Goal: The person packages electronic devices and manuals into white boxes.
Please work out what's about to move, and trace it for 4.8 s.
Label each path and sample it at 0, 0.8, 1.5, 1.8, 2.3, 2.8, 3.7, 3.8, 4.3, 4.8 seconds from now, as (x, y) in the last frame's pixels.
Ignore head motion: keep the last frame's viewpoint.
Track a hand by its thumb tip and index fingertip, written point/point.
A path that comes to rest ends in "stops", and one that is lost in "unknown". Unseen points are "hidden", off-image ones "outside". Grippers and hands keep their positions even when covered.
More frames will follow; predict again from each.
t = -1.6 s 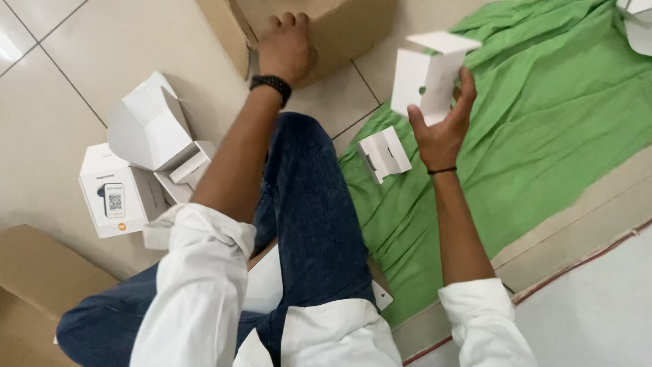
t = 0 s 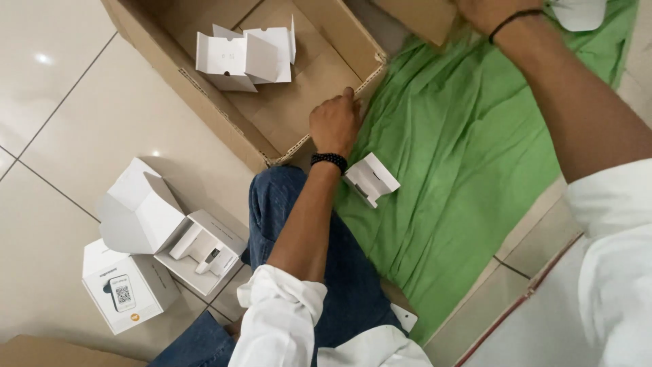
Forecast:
brown cardboard carton: (255, 66) (264, 67) (277, 55) (280, 45) (247, 43) (254, 23) stops
brown cardboard carton: hidden (465, 27) outside outside outside (156, 62) stops
small folded white insert: (371, 179) (357, 185) outside stops
white product box: (183, 240) (183, 240) (183, 240) (183, 240) (183, 240) (161, 223) (137, 237) (136, 245) (117, 246) (117, 246)
small folded white insert: (202, 252) (202, 252) (202, 252) (202, 252) (202, 252) (202, 252) (127, 245) (105, 249) outside outside
left hand: (360, 104)/(349, 104) (313, 148)/(308, 143) (354, 147)/(349, 140) (354, 146)/(353, 137) (327, 153)/(327, 139) (157, 249)/(138, 242) (139, 268)/(130, 263) (129, 268)/(115, 263) (228, 139)/(212, 115) (182, 165)/(170, 149)

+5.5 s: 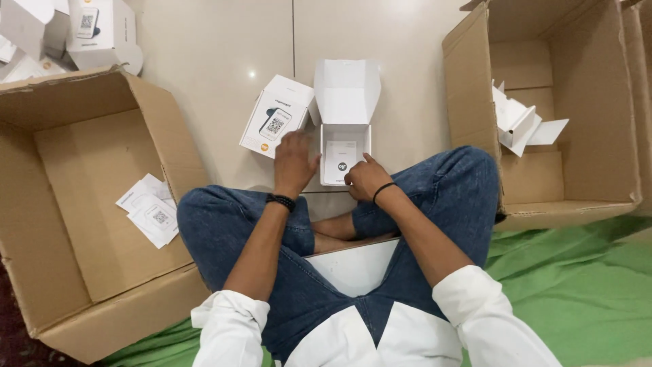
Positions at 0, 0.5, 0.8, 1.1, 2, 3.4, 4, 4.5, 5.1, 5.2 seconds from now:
white product box: (345, 143) (350, 141) (350, 144) (344, 153) (344, 153) (344, 153) (346, 144) (348, 148) (356, 152) (358, 158)
manual and QR card: (341, 162) (344, 170) (352, 162) (359, 139) (345, 129) (157, 214) stops
left hand: (319, 158)/(309, 135) (331, 168)/(329, 140) (328, 154)/(324, 133) (329, 141)/(330, 131) (288, 130)/(293, 128) (234, 135)/(211, 118) (326, 136)/(312, 118) (329, 145)/(321, 118) (321, 143)/(324, 132) (321, 141)/(326, 134)
right hand: (351, 185)/(349, 182) (341, 168)/(337, 139) (350, 157)/(348, 142) (365, 139)/(371, 130) (393, 123)/(393, 122) (306, 149)/(304, 139) (363, 144)/(373, 122) (369, 146)/(371, 121) (386, 127)/(382, 125) (382, 131)/(378, 128)

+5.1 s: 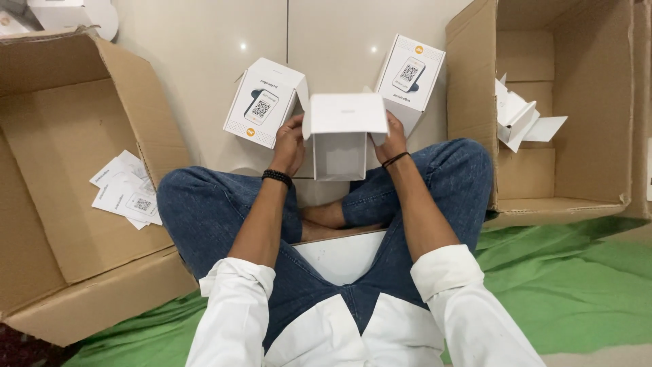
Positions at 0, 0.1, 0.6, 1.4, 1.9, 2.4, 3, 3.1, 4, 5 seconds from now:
white product box: (342, 138) (344, 145) (344, 145) (334, 73) outside hidden hidden hidden hidden hidden
white product box: (265, 103) (265, 103) (265, 103) (265, 103) (265, 103) (269, 95) (270, 75) (283, 75) (313, 113) (320, 126)
large white cardboard insert: hidden hidden hidden hidden hidden hidden hidden hidden (321, 130) (346, 98)
left hand: (306, 127)/(310, 115) (307, 125)/(311, 117) (300, 132)/(309, 136) (304, 152)/(285, 131) (309, 168)/(292, 135) (305, 158)/(290, 136) (287, 117)/(292, 121) (294, 111)/(300, 115) (295, 124)/(281, 106) (293, 116)/(292, 111)
right hand: (374, 113)/(370, 110) (369, 116)/(365, 114) (383, 118)/(378, 116) (341, 109)/(344, 78) (262, 43)/(257, 26) (291, 118)/(297, 95) (343, 135)/(348, 126) (354, 125)/(357, 120) (311, 172)/(308, 151) (355, 137)/(371, 96)

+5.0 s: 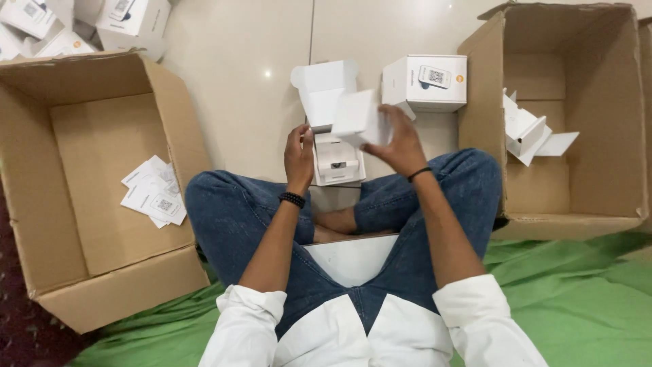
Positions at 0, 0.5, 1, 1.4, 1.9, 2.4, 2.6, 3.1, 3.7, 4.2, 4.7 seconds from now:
white product box: (334, 143) (349, 141) (349, 141) (331, 145) (331, 150) (343, 146) (343, 146) (343, 146) (339, 138) (346, 147) (336, 150)
large white cardboard insert: (359, 117) (600, 140) (532, 182) stops
small folded white insert: (337, 161) (337, 161) (337, 161) (335, 155) (342, 129) (597, 156) outside outside stops
manual and QR card: hidden hidden hidden hidden (333, 167) (333, 167) (333, 167) (333, 167) (339, 170) (345, 178) (354, 154)
left hand: (310, 132)/(309, 128) (528, 150)/(532, 132) (370, 126)/(368, 118) (311, 149)/(309, 142) (312, 132)/(312, 127) (561, 167)/(564, 147) (631, 205)/(637, 185) (496, 138)/(501, 127) (316, 138)/(314, 131) (320, 135)/(319, 131) (324, 138)/(325, 134)
right hand: (365, 152)/(381, 115) (638, 154)/(599, 145) (428, 121)/(428, 112) (330, 174)/(327, 169) (348, 150)/(351, 139) (614, 176)/(623, 169) outside (544, 137)/(549, 127) (330, 156)/(332, 142) (338, 163)/(341, 153) (368, 141)/(372, 137)

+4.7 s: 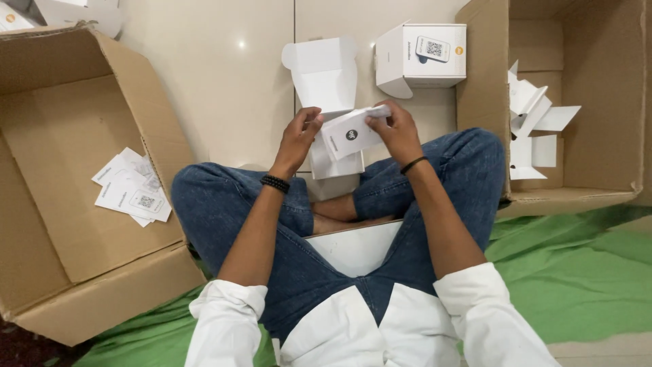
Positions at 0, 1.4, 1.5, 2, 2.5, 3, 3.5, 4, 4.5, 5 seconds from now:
white product box: (331, 127) (331, 127) (331, 127) (331, 127) (331, 127) (331, 127) (328, 121) (332, 113) (345, 135) (339, 134)
manual and QR card: (351, 133) (328, 120) (325, 124) (252, 118) (98, 187) (145, 203) stops
left hand: (320, 116)/(320, 111) (302, 110)/(306, 110) (303, 109)/(307, 110) (236, 104)/(214, 89) (111, 184)/(88, 183) (248, 87)/(236, 77) (303, 108)/(294, 87) (305, 109)/(301, 85) (307, 113)/(305, 102) (309, 115)/(310, 111)
right hand: (366, 119)/(370, 114) (354, 120)/(347, 116) (345, 122)/(338, 119) (269, 122)/(267, 117) (145, 157)/(133, 128) (330, 101)/(332, 87) (349, 107)/(353, 83) (364, 93)/(361, 78) (363, 110)/(361, 103) (364, 106)/(359, 105)

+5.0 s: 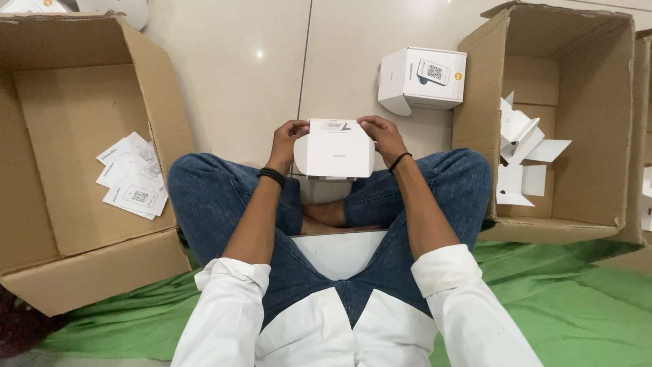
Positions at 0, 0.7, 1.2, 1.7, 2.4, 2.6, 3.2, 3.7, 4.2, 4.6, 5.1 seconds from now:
white product box: (335, 150) (320, 139) (323, 76) (271, 0) outside stops
white product box: (424, 79) (424, 79) (424, 79) (424, 79) (424, 79) (424, 79) (386, 128) (323, 153) (330, 135) stops
left hand: (308, 128)/(309, 125) (285, 121)/(285, 120) (289, 140)/(275, 105) (293, 152)/(279, 102) (300, 151)/(286, 100) (305, 142)/(289, 89) (313, 153)/(302, 142) (287, 142)/(288, 150) (314, 155)/(314, 157) (314, 150)/(319, 148) (334, 126)/(338, 129)
right hand: (362, 124)/(357, 123) (336, 143)/(365, 113) (346, 90)/(366, 84) (301, 14)/(316, 11) (287, 41)/(293, 21) (397, 70)/(410, 46) (364, 154)/(382, 120) (331, 184)/(327, 153) (359, 150)/(345, 124) (353, 141)/(378, 117) (355, 148)/(369, 124)

